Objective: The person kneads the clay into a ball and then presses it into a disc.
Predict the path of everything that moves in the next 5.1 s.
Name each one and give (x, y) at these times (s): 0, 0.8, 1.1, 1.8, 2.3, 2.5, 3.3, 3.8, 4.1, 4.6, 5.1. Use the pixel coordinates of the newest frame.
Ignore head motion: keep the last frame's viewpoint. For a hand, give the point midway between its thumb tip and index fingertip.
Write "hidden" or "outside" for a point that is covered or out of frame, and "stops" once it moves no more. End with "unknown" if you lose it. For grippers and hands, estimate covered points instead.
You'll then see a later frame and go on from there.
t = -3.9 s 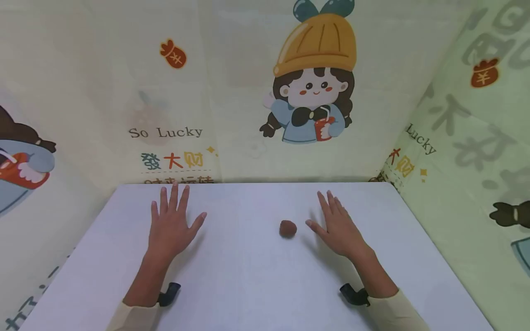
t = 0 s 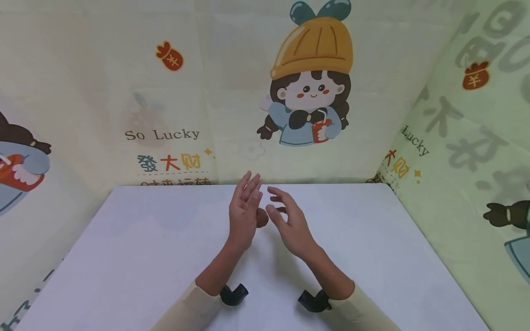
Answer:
brown clay ball: (259, 218) (263, 229) (256, 229) (266, 228) (276, 231) (277, 231) (258, 233) (255, 236) (256, 236) (265, 237) (273, 236)
left hand: (255, 182) (253, 185) (241, 179) (260, 187) (273, 200) (272, 200) (243, 185) (237, 184) (241, 186) (256, 193) (267, 201)
right hand: (265, 199) (273, 193) (263, 199) (273, 192) (291, 184) (289, 184) (265, 200) (261, 209) (262, 211) (271, 206) (282, 197)

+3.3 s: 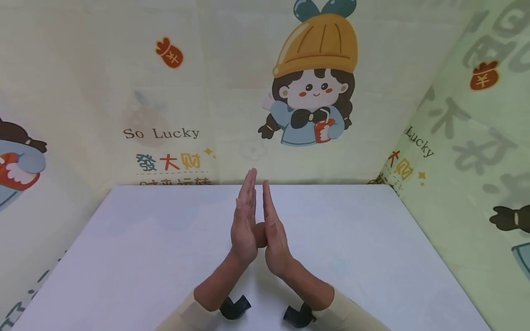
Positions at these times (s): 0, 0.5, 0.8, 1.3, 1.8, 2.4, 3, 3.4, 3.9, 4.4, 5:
brown clay ball: (260, 234) (256, 238) (257, 238) (267, 238) (275, 238) (279, 235) (272, 231) (268, 237) (259, 238) (250, 233) (252, 233)
left hand: (245, 185) (238, 184) (242, 186) (258, 193) (269, 201) (274, 205) (264, 200) (257, 201) (245, 192) (228, 181) (237, 184)
right hand: (267, 200) (263, 209) (263, 212) (273, 206) (285, 197) (293, 188) (284, 189) (275, 201) (266, 207) (255, 214) (255, 216)

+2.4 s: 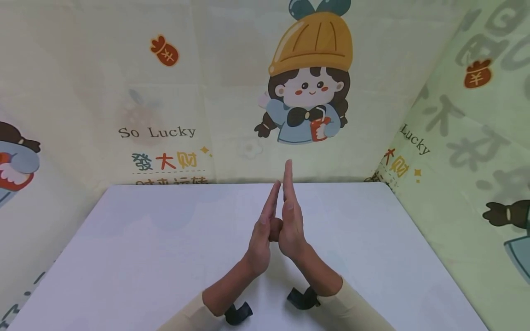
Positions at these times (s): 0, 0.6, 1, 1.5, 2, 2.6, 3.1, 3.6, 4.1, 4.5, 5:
brown clay ball: (276, 230) (269, 227) (264, 233) (255, 234) (246, 229) (248, 229) (260, 231) (268, 231) (275, 230) (273, 229) (262, 231)
left hand: (270, 200) (261, 196) (254, 196) (241, 188) (224, 177) (233, 181) (254, 193) (267, 201) (272, 204) (265, 204) (252, 197)
right hand: (289, 183) (280, 185) (271, 197) (262, 203) (252, 209) (251, 211) (261, 204) (276, 193) (286, 183) (282, 185) (267, 196)

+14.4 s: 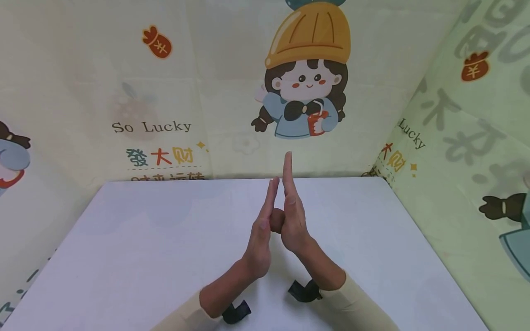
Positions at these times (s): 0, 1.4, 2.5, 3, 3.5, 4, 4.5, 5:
brown clay ball: (277, 221) (248, 215) (267, 217) (274, 215) (266, 215) (256, 217) (244, 216) (248, 215)
left hand: (268, 200) (229, 174) (259, 192) (265, 195) (254, 191) (238, 182) (218, 171) (230, 174)
right hand: (289, 177) (255, 195) (272, 184) (284, 173) (275, 179) (259, 188) (253, 197) (252, 199)

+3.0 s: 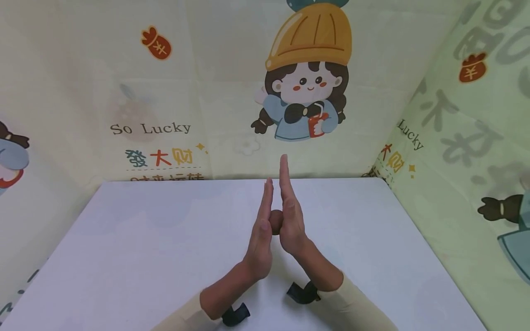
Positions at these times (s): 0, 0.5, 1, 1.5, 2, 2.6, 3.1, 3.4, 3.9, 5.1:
brown clay ball: (276, 222) (267, 222) (257, 223) (245, 222) (249, 221) (264, 223) (277, 223) (274, 221) (259, 221) (255, 227)
left hand: (266, 201) (256, 198) (239, 188) (220, 177) (231, 179) (257, 193) (268, 200) (263, 201) (244, 190) (243, 188)
right hand: (286, 179) (276, 185) (260, 194) (254, 203) (253, 206) (267, 196) (287, 180) (281, 180) (263, 193) (258, 215)

